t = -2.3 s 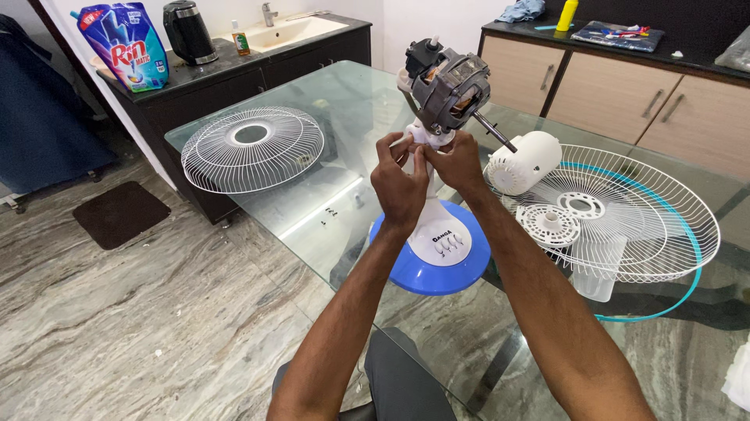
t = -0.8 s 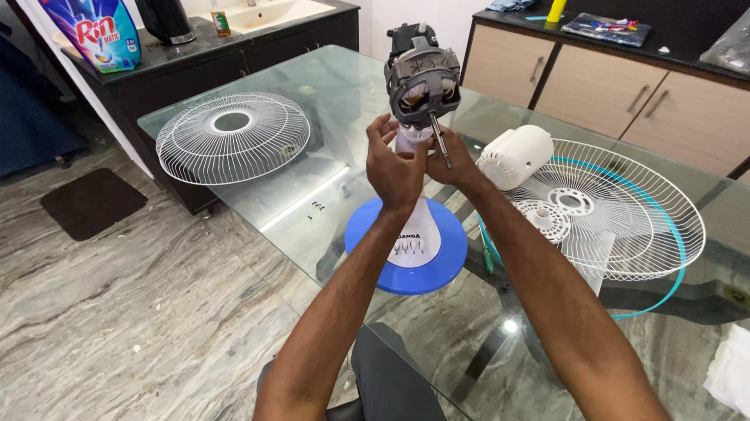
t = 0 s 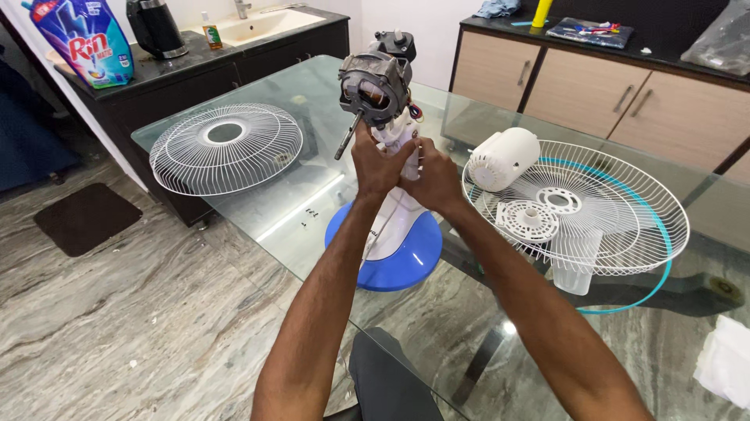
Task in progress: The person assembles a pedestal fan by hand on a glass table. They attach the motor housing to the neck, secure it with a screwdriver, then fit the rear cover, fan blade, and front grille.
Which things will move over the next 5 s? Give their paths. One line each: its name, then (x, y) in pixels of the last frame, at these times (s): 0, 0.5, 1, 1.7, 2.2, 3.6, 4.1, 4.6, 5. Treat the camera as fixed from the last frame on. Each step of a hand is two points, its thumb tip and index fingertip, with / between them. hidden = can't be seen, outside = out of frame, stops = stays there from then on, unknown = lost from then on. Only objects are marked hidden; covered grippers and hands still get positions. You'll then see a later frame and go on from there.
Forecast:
green-handled screwdriver: hidden hidden hidden (447, 166) (456, 149) (435, 161) stops
left hand: (417, 141)/(381, 115) (416, 141)/(375, 110) (413, 147)/(379, 110) (409, 151)/(393, 124) (413, 156)/(406, 139) (413, 157)/(402, 134) stops
right hand: (395, 175)/(417, 144) (467, 244)/(479, 240) (466, 251)/(469, 233) (470, 136)/(442, 173) (455, 155)/(459, 158) (424, 164)/(440, 159) (419, 177)/(440, 159) (420, 153)/(447, 163) (429, 163)/(441, 160)

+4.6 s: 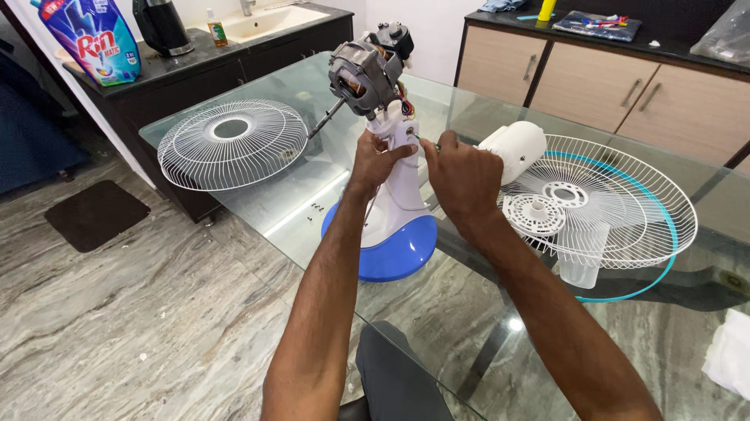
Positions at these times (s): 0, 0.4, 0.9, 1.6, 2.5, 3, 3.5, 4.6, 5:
right hand: (420, 145)/(447, 155) (429, 154)/(442, 152) (429, 154)/(443, 159) (423, 160)/(439, 154) (432, 160)/(449, 152) (430, 155)/(442, 159) (433, 146)/(421, 164) (423, 158)/(435, 147) (433, 152)/(440, 146)

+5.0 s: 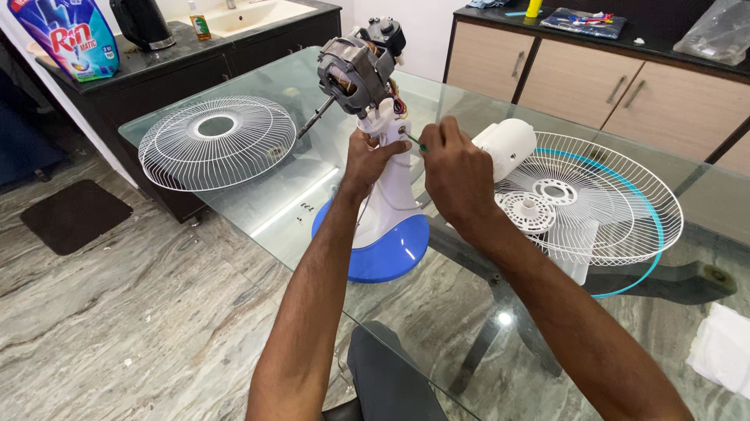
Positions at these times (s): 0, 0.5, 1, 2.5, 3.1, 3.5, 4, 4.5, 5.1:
green-handled screwdriver: (423, 147) (429, 148) (428, 140) (406, 142) (442, 134) (433, 154) (431, 148) stops
right hand: (424, 149)/(431, 143) (418, 156)/(436, 156) (404, 150)/(423, 132) (406, 134)/(410, 128) (411, 132)/(413, 137) (428, 159)/(431, 142) (423, 152)/(425, 133) (426, 145)/(429, 147) (409, 149)/(436, 127)

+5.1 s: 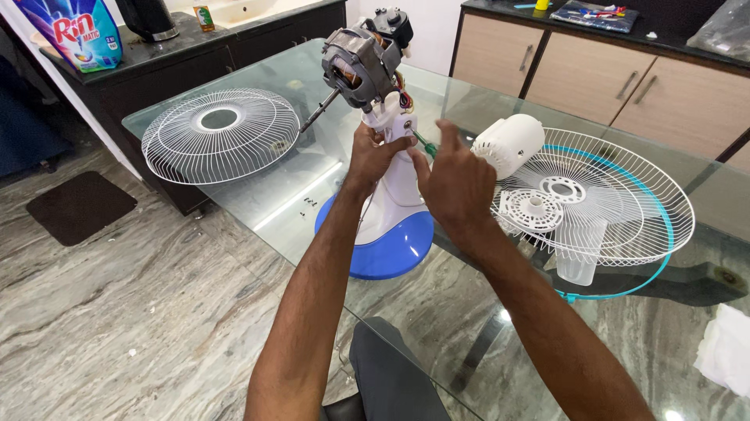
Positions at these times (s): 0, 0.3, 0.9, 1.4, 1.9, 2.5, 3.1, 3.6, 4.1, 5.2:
right hand: (412, 150)/(440, 126) (419, 145)/(431, 139) (427, 154)/(436, 144) (424, 156)/(435, 148) (421, 157)/(430, 147) (419, 159)/(430, 149) (421, 157)/(438, 151) stops

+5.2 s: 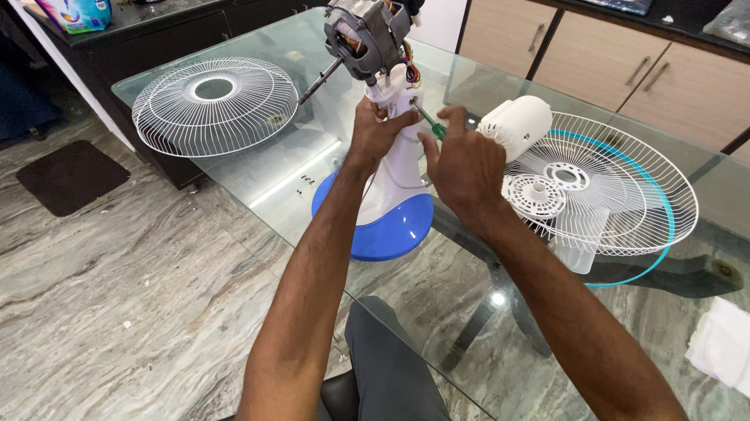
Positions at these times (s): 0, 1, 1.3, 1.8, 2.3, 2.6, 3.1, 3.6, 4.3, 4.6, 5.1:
right hand: (423, 140)/(448, 123) (429, 131)/(448, 124) (426, 133)/(445, 123) (427, 132)/(446, 124) (428, 137)/(452, 120) (432, 127)/(450, 120) (430, 127)/(448, 117) (430, 128)/(450, 118) (430, 123)/(452, 117) (430, 134)/(452, 114) (425, 138)/(455, 117)

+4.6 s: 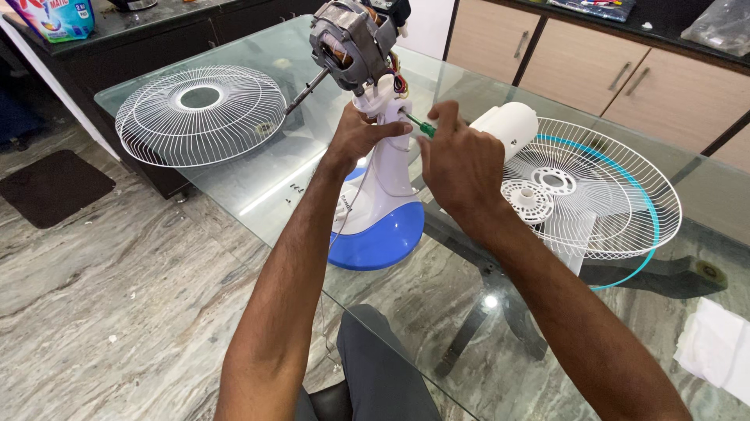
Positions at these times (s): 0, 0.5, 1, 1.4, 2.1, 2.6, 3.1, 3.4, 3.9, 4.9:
left hand: (408, 130)/(401, 107) (406, 131)/(400, 104) (406, 131)/(400, 106) (405, 133)/(398, 107) (406, 130)/(401, 106) (406, 132)/(400, 114) (409, 128)/(382, 90) (408, 128)/(395, 98) stops

